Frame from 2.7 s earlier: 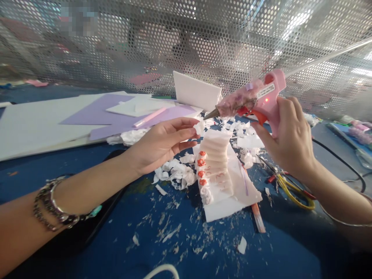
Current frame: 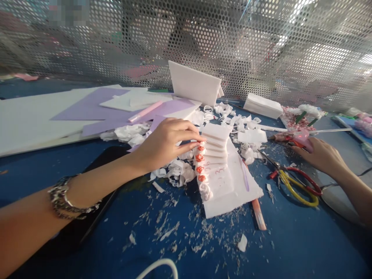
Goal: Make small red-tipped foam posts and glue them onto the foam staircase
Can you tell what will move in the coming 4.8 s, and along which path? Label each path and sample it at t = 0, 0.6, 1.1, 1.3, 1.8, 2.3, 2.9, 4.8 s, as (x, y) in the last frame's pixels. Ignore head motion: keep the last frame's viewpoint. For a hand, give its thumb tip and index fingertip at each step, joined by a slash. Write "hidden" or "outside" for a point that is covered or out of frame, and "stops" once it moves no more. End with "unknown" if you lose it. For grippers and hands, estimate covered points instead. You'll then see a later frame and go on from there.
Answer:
pink hot glue gun: (298, 140) (298, 140) (298, 140) (299, 139) (304, 138) (308, 140) (312, 143) (319, 146)
small white red-tipped post: (202, 144) (201, 143) (201, 143) (201, 143) (201, 143) (201, 142) (202, 142) (210, 127)
left hand: (199, 142)/(205, 142) (196, 140)/(197, 141) (196, 141)/(198, 143) stops

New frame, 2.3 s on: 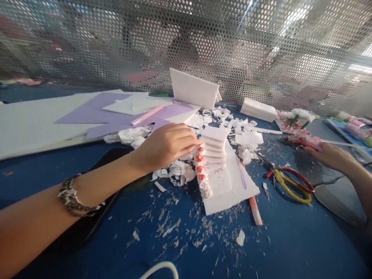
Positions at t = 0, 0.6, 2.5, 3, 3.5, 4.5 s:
pink hot glue gun: (302, 142) (306, 145) (315, 149) stops
small white red-tipped post: (201, 143) (201, 144) (209, 129) stops
white foam staircase on base: (220, 169) (220, 169) (220, 169) (221, 169) (222, 156) (226, 158)

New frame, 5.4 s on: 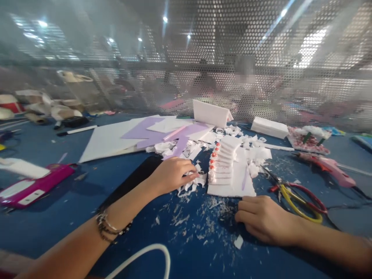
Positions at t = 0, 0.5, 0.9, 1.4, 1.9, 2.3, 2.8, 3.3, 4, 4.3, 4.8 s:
white paper strip: (260, 153) (260, 153) (250, 152) (262, 134) (236, 190) (229, 222) (233, 202) (230, 206) (229, 210) (229, 205) (231, 200)
left hand: (198, 175)/(195, 175) (202, 175)/(198, 173) (202, 176)/(198, 174) (203, 172)/(203, 162) (239, 198)/(233, 185) (220, 235)/(213, 233) (218, 244)/(214, 241) (216, 247)/(209, 246) (217, 253)/(210, 247) (215, 244)/(209, 247) (212, 239)/(205, 237)
right hand: (244, 222)/(243, 228) (263, 155)/(258, 151) (250, 155)/(249, 151) (262, 129)/(260, 127) (242, 195)/(239, 193) (235, 221)/(232, 218) (226, 247)/(228, 242) (226, 253)/(226, 247) (224, 248)/(226, 246) (224, 243)/(227, 241) (226, 251)/(223, 242)

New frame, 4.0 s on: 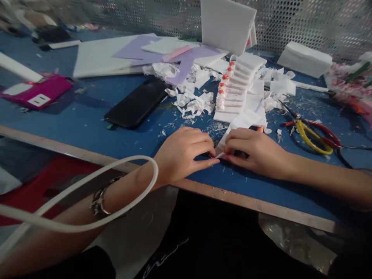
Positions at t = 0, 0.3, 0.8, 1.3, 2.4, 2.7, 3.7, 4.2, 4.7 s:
white paper strip: (235, 130) (235, 126) (237, 119) (238, 122) (223, 117) (210, 102) (211, 110) (212, 107) (211, 100)
left hand: (218, 159)/(212, 157) (217, 154)/(211, 157) (215, 151)/(207, 149) (215, 155)/(206, 148) (222, 134)/(211, 137) (219, 106)/(217, 140) (225, 121)/(219, 134) (223, 124)/(223, 130) (225, 121)/(224, 129)
right hand: (225, 156)/(227, 157) (226, 155)/(229, 155) (226, 160)/(225, 155) (224, 156)/(225, 156) (234, 127)/(233, 129) (237, 121)/(231, 120) (222, 140)/(215, 139) (226, 133)/(220, 132) (225, 130)/(225, 129)

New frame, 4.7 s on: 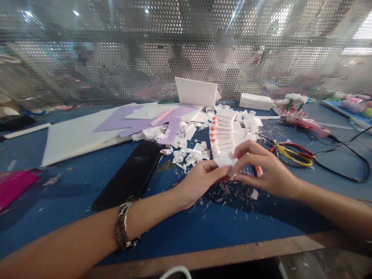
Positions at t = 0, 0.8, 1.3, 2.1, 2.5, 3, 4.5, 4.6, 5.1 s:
white paper strip: (226, 162) (228, 163) (228, 162) (228, 163) (229, 162) (229, 163) (233, 166) (234, 169) (234, 174)
left hand: (233, 168)/(232, 174) (235, 171)/(237, 169) (232, 167)/(229, 178) (235, 175)/(236, 177) (231, 170)/(231, 178) (235, 174)/(227, 181) (237, 176)/(234, 180) (235, 173)/(235, 177) (231, 169)/(235, 170)
right hand: (236, 176)/(236, 175) (237, 175)/(240, 173) (240, 176)/(235, 175) (238, 173)/(241, 173) (244, 173)/(238, 176) (244, 177)/(237, 175) (239, 174)/(236, 174) (237, 175)/(234, 168) (239, 177)/(229, 175)

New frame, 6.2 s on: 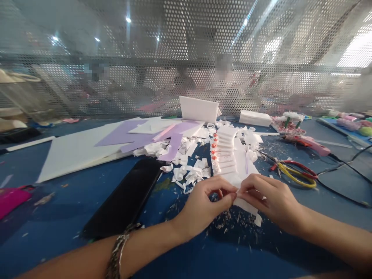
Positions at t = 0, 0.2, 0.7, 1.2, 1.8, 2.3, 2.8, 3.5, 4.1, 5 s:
white paper strip: (243, 198) (243, 200) (245, 199) (248, 202) (246, 202) (241, 198) (240, 200) (244, 201) (242, 202) (247, 206)
left hand: (238, 194)/(238, 198) (243, 200)/(238, 200) (241, 191)/(239, 191) (243, 191)/(241, 190) (246, 195)/(245, 192) (241, 190)/(241, 189) (239, 192)/(240, 189) (239, 194)/(239, 194) (242, 198)/(242, 197) (243, 200)/(239, 199)
right hand: (241, 193)/(242, 195) (241, 192)/(242, 195) (241, 189)/(243, 192) (241, 194)/(245, 192) (243, 189)/(249, 189) (243, 198)/(237, 194) (245, 197)/(235, 195) (251, 203)/(237, 198) (243, 196)/(248, 200) (244, 193)/(246, 195)

